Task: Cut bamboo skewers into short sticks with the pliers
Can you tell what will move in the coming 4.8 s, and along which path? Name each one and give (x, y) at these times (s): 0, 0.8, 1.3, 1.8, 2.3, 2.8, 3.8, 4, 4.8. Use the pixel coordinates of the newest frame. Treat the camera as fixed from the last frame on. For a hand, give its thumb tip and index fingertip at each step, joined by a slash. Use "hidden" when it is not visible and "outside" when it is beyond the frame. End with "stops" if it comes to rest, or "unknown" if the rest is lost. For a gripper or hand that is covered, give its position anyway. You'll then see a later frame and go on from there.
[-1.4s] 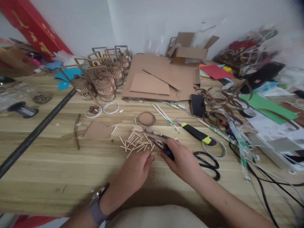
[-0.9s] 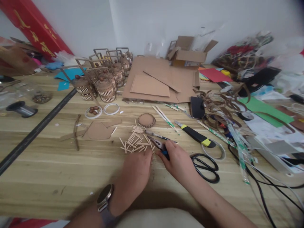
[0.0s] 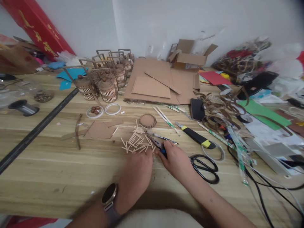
blue-handled pliers: (161, 148) (161, 147) (164, 149) (159, 146) (160, 145) (162, 147) (157, 142) (163, 147) (161, 152)
left hand: (144, 156)/(149, 156) (145, 155)/(148, 156) (148, 156)/(152, 158) (142, 155)/(147, 155) (144, 154)/(148, 156) (145, 154)/(149, 154) (144, 152)/(147, 154) (148, 156)/(149, 162) (162, 154)/(157, 162)
right hand: (159, 151)/(162, 150) (160, 150)/(162, 150) (161, 153)/(163, 152) (157, 149)/(160, 149) (158, 149)/(160, 149) (158, 151)/(162, 151) (156, 146)/(159, 145) (157, 152)/(161, 153) (156, 156)/(147, 143)

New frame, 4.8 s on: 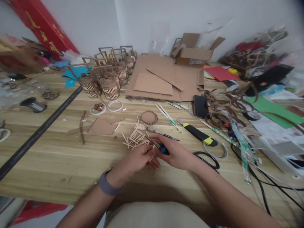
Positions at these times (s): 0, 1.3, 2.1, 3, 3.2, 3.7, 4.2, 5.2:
blue-handled pliers: (161, 148) (164, 149) (168, 153) (165, 156) (166, 156) (166, 157) (164, 158) (163, 154)
partly cut bamboo skewer: (153, 149) (149, 137) (148, 138) (159, 149) (159, 148) (159, 150) (158, 150) (158, 145)
left hand: (162, 149)/(157, 157) (154, 141)/(155, 148) (154, 143)/(153, 152) (163, 152)/(162, 164) (162, 152)/(162, 164) (160, 150)/(158, 164) (160, 150)/(157, 163) (154, 149)/(153, 157)
right hand: (156, 152)/(148, 139) (159, 152)/(159, 155) (172, 174)/(162, 161) (177, 178)/(159, 163) (176, 177)/(159, 162) (172, 176)/(166, 169) (172, 179)/(162, 168) (170, 173)/(160, 163)

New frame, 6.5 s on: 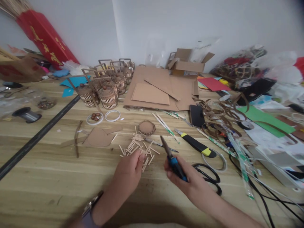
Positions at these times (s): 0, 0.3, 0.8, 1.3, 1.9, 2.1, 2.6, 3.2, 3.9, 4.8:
blue-handled pliers: (172, 160) (161, 153) (159, 151) (158, 160) (176, 155) (185, 150) (169, 127) (166, 141) (175, 144) (183, 170)
long bamboo skewer: (163, 125) (163, 125) (163, 125) (163, 125) (163, 125) (163, 125) (162, 122) (162, 128) (172, 138) (112, 135)
long bamboo skewer: hidden hidden hidden hidden hidden hidden hidden (162, 130) (170, 141) (115, 136)
clear and green plastic skewer wrapper: (171, 132) (171, 132) (171, 132) (171, 132) (171, 132) (171, 132) (166, 140) (160, 151) (164, 157) (233, 221)
left hand: (142, 155)/(143, 164) (144, 162)/(148, 163) (144, 159)/(147, 162) (156, 156)/(153, 165) (138, 156)/(139, 165) (133, 152)/(136, 153) (152, 178)/(162, 173) (158, 153)/(162, 163) (162, 166)/(159, 181) (104, 129)/(109, 129)
right hand: (166, 169)/(165, 166) (162, 157)/(159, 153) (160, 156)/(159, 154) (158, 168)/(156, 168) (171, 160)/(174, 161) (181, 152)/(183, 153) (170, 132)/(170, 131) (157, 143)/(161, 147) (167, 141)/(168, 151) (183, 170)/(183, 173)

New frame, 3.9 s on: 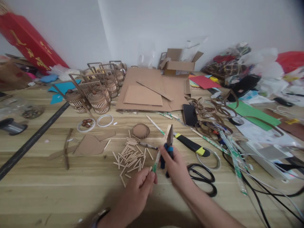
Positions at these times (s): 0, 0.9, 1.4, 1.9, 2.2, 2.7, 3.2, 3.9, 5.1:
blue-handled pliers: (169, 148) (178, 173) (176, 158) (163, 165) (173, 152) (159, 155) (157, 165) (166, 179) hidden
long bamboo skewer: (163, 144) (102, 143) (142, 161) (154, 160) (165, 152) (145, 152) (136, 149) (151, 162) (150, 162)
long bamboo skewer: (164, 144) (106, 144) (151, 171) (158, 160) stops
clear and green plastic skewer wrapper: (156, 163) (227, 225) (208, 150) stops
short bamboo stick: hidden hidden hidden hidden (144, 155) (147, 175) (147, 179) (148, 185) (148, 186)
left hand: (156, 172)/(154, 187) (94, 138)/(99, 137) (136, 142)/(138, 147) (133, 144)/(137, 142) (149, 158)/(151, 162) (154, 166)/(157, 173) (150, 162)/(152, 167) (159, 179)/(160, 186) (161, 179)/(161, 193)
right hand: (161, 145)/(162, 154) (178, 173)/(179, 176) (172, 161)/(176, 164) (161, 168)/(165, 174) (162, 156)/(168, 162) (150, 161)/(152, 159) (148, 176)/(149, 159) (172, 199)/(166, 192) unknown

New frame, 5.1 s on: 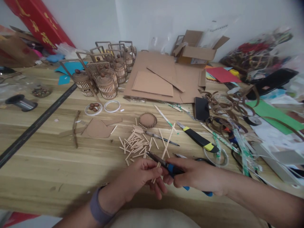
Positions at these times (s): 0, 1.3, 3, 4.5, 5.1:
blue-handled pliers: hidden (167, 168) (161, 150) (166, 158) (158, 151)
long bamboo skewer: (165, 151) (165, 150) (178, 141) (168, 143) (149, 138)
short bamboo stick: (155, 172) (155, 171) hidden (152, 166) (149, 159)

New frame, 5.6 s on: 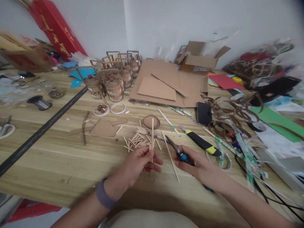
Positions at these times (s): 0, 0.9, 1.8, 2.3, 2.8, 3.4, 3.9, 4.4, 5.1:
blue-handled pliers: (182, 156) (173, 166) (172, 164) (172, 166) (172, 168) (172, 167) (171, 166) (170, 167) (168, 154)
long bamboo skewer: (152, 138) (166, 152) (168, 152) (168, 153) (168, 154) (169, 154) (167, 153) (167, 154) (160, 158)
short bamboo stick: (151, 153) (159, 166) (159, 164) (160, 165) (159, 167) (160, 165) (159, 161) (159, 162) hidden
left hand: (159, 149)/(154, 157) (170, 164)/(166, 170) (171, 164)/(166, 170) (172, 164)/(166, 171) (169, 164)/(165, 173) (170, 163)/(165, 174) (167, 160)/(163, 171) (165, 160)/(161, 171) (154, 160)/(154, 170)
right hand: (174, 160)/(177, 161) (172, 178)/(168, 174) (171, 177)/(168, 172) (175, 180)/(173, 177) (173, 182)/(170, 179) (174, 182)/(170, 179) (170, 180)/(167, 178) (171, 180)/(167, 177) (163, 155)/(163, 153)

